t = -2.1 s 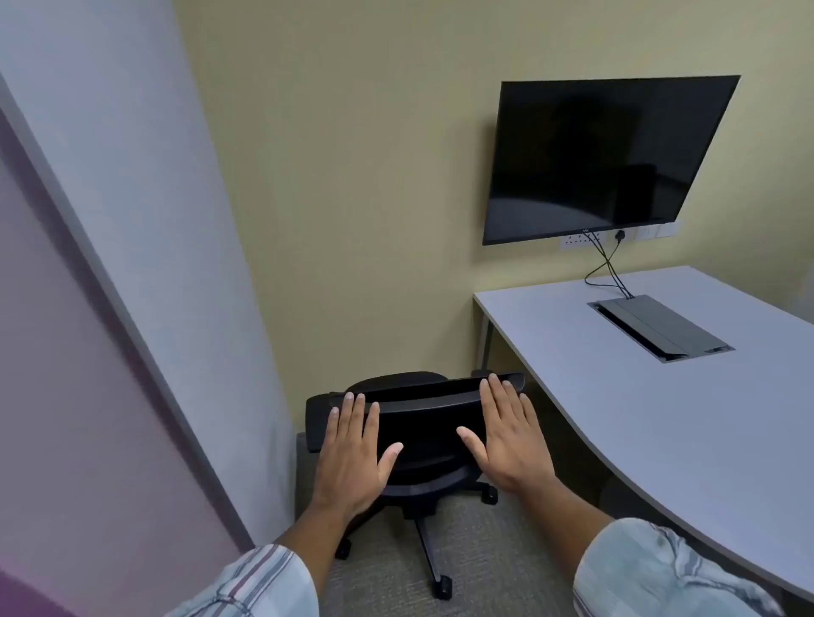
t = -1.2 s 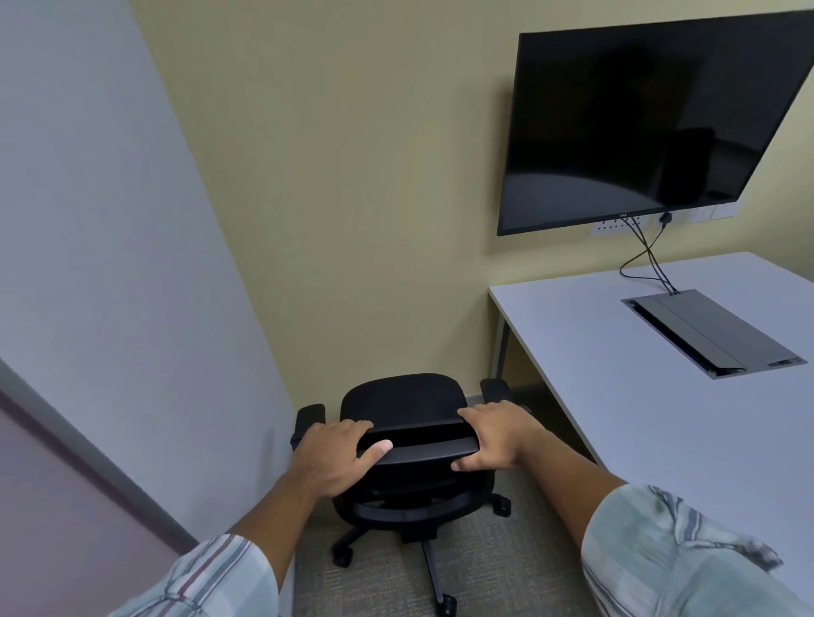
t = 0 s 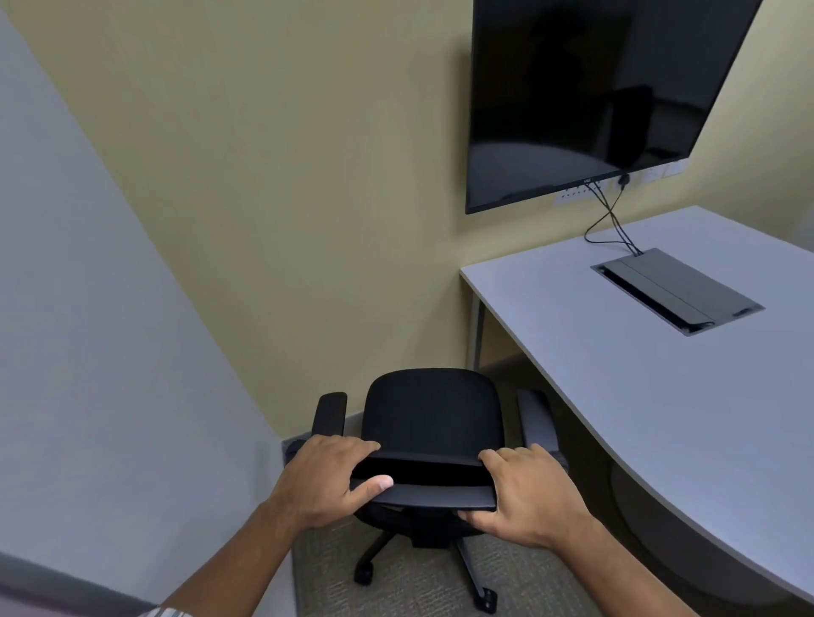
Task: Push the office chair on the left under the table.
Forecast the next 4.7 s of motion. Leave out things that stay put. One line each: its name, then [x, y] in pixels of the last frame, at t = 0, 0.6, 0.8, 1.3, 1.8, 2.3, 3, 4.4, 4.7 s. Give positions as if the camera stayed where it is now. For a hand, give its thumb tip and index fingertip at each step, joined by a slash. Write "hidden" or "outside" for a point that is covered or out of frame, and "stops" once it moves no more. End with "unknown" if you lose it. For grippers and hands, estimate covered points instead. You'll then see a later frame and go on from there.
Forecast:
black office chair: [426, 477] [415, 467] [423, 464] [462, 423] [492, 397] [496, 363] [477, 326] [479, 320] [481, 327]
left hand: [386, 470]/[378, 445] [379, 451]/[379, 424] [387, 444]/[390, 417] [430, 395]/[432, 381] [462, 356]/[461, 350] [479, 322]/[481, 321] [475, 286]/[483, 286] [491, 269]/[505, 251] [530, 283]/[551, 257]
right hand: [459, 505]/[487, 474] [443, 498]/[481, 483] [447, 494]/[486, 476] [469, 443]/[513, 421] [500, 393]/[536, 394] [512, 353]/[542, 371] [485, 307]/[511, 337] [503, 294]/[550, 302] [554, 315]/[612, 319]

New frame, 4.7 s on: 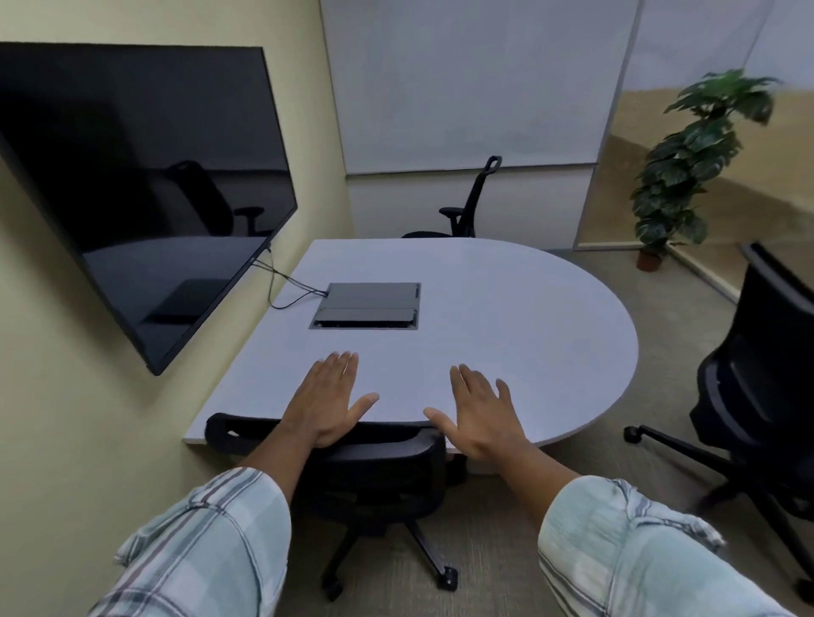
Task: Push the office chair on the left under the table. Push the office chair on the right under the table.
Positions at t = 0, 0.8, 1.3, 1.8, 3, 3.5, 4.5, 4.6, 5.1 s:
black office chair: [757, 394] [757, 394] [757, 394] [757, 394] [794, 396] [805, 395] [793, 411] [784, 409] [745, 404]
left hand: [371, 393]/[350, 352] [650, 335]/[622, 296] [785, 310]/[750, 283] [807, 251]/[795, 234] [798, 262]/[797, 265] [801, 273]/[802, 272] outside/[808, 304] outside/[798, 302] [772, 301]/[752, 301]
right hand: [432, 402]/[455, 364] [730, 351]/[777, 325] outside outside [806, 270]/outside outside outside outside outside

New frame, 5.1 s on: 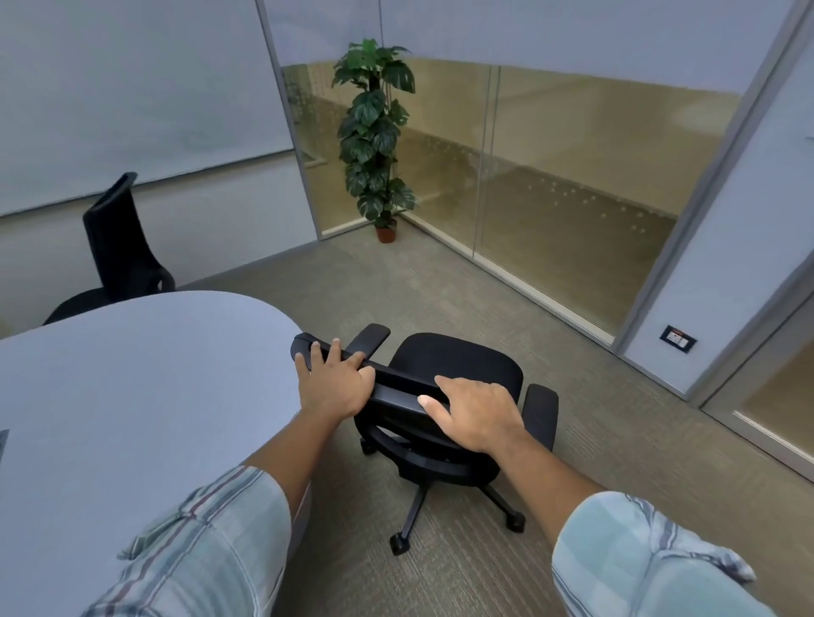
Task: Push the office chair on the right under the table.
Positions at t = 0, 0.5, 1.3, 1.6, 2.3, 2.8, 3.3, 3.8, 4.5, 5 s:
black office chair: [430, 417] [416, 400] [435, 365] [421, 351] [404, 316] [418, 303] [431, 319] [438, 340] [430, 320] [429, 299]
left hand: [364, 362]/[362, 351] [356, 356]/[347, 347] [408, 330]/[390, 345] [394, 314]/[383, 326] [388, 285]/[380, 295] [411, 286]/[395, 294] [433, 306]/[410, 316] [455, 306]/[421, 334] [448, 273]/[436, 307] [438, 250]/[436, 283]
right hand: [423, 393]/[440, 376] [421, 371]/[427, 355] [477, 316]/[456, 317] [461, 297]/[443, 299] [440, 254]/[424, 260] [454, 256]/[443, 265] [470, 262]/[445, 272] [454, 266]/[456, 276] [420, 243]/[415, 255] [402, 228]/[394, 243]

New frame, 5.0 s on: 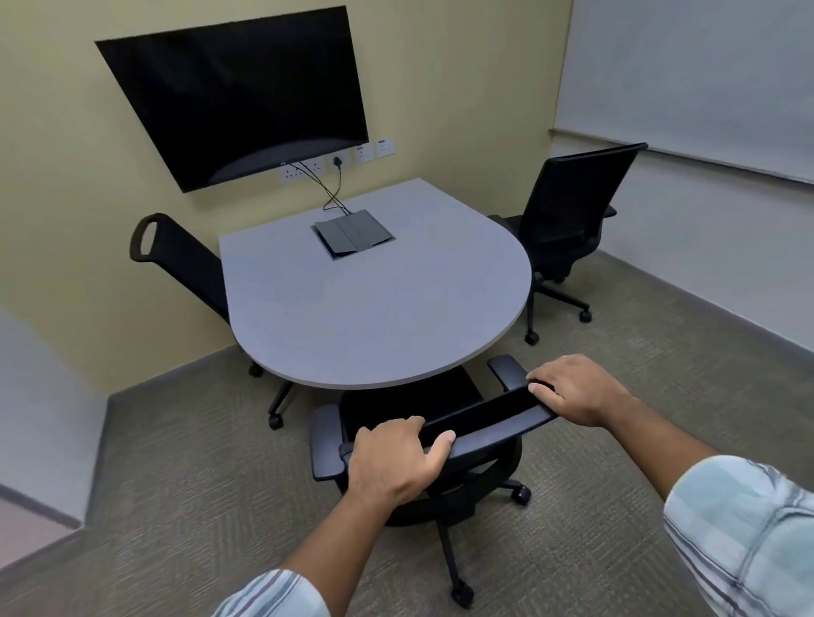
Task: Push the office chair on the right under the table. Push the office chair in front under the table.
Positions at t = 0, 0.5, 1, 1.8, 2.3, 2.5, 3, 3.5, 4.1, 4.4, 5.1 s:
black office chair: [432, 452] [440, 448] [415, 444] [515, 426] [537, 426] [533, 429] [538, 442] [552, 436] [552, 436] [552, 436] hidden
left hand: [449, 428]/[419, 442] [462, 426]/[429, 440] [468, 434]/[429, 453] [509, 410]/[473, 419] [510, 409]/[464, 399] [506, 412]/[464, 402] [503, 413]/[455, 402] [550, 352]/[484, 317] [657, 264]/[590, 229] [661, 229]/[612, 197] [651, 174]/[616, 154]
right hand: [530, 381]/[539, 388] [529, 391]/[544, 399] [534, 395]/[545, 405] [555, 364]/[573, 375] [554, 367]/[571, 377] [555, 369]/[559, 372] [555, 373]/[568, 370] [584, 320]/[583, 277] [684, 247]/[693, 209] [704, 213]/[709, 185] [693, 158]/[701, 142]

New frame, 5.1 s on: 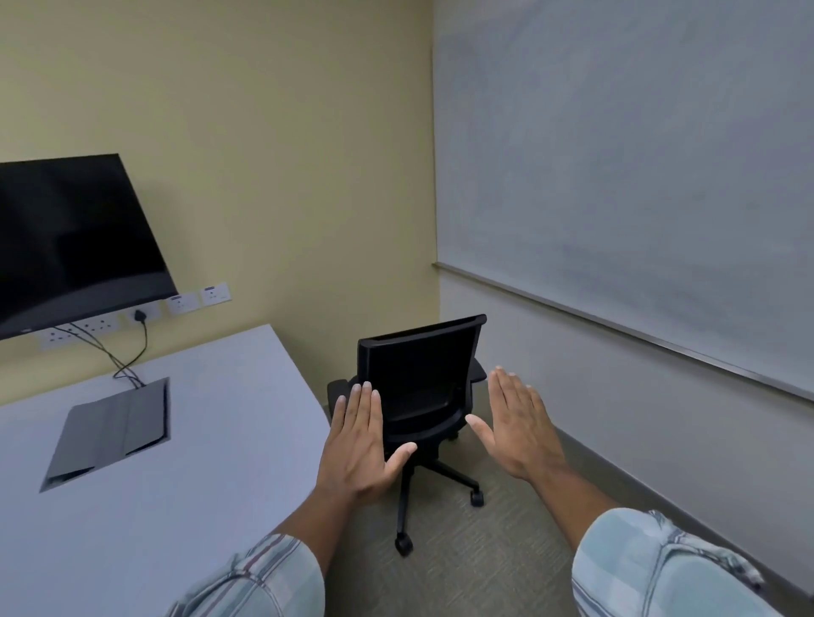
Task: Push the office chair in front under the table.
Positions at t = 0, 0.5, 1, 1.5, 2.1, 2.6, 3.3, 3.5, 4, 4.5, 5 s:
black office chair: [417, 388] [417, 388] [417, 388] [415, 380] [414, 371] [410, 366] [388, 363] [379, 362] [360, 365] [349, 362] [339, 358]
left hand: [411, 438]/[372, 389] [444, 356]/[406, 332] [422, 324]/[388, 310] [413, 324]/[390, 332] [419, 314]/[401, 335] [423, 308]/[407, 326] [409, 302]/[400, 324] [401, 302]/[394, 321] [387, 296]/[377, 316] [370, 294]/[373, 307] [357, 291]/[354, 310]
right hand: [472, 413]/[494, 372] [489, 335]/[498, 311] [452, 315]/[458, 293] [440, 316]/[442, 318] [441, 308]/[448, 318] [442, 298]/[441, 309] [421, 290]/[410, 302] [409, 287]/[398, 300] [381, 285]/[376, 296] [361, 282]/[348, 295] [349, 275]/[331, 293]

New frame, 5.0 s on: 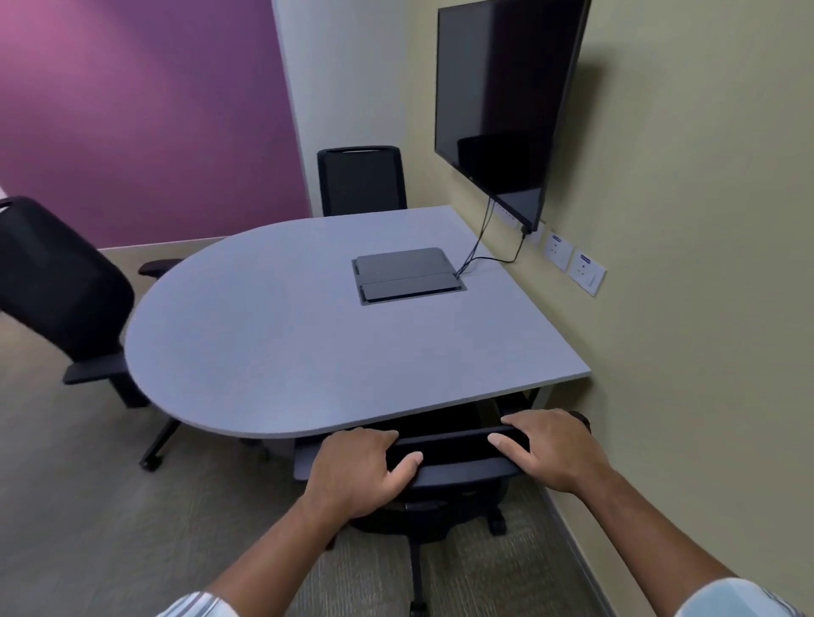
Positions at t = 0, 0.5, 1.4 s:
black office chair: [439, 473] [447, 463] [472, 445]
left hand: [416, 450]/[387, 450] [434, 429]/[402, 442] [458, 402]/[425, 421]
right hand: [495, 435]/[502, 415] [506, 410]/[514, 405] [525, 379]/[539, 392]

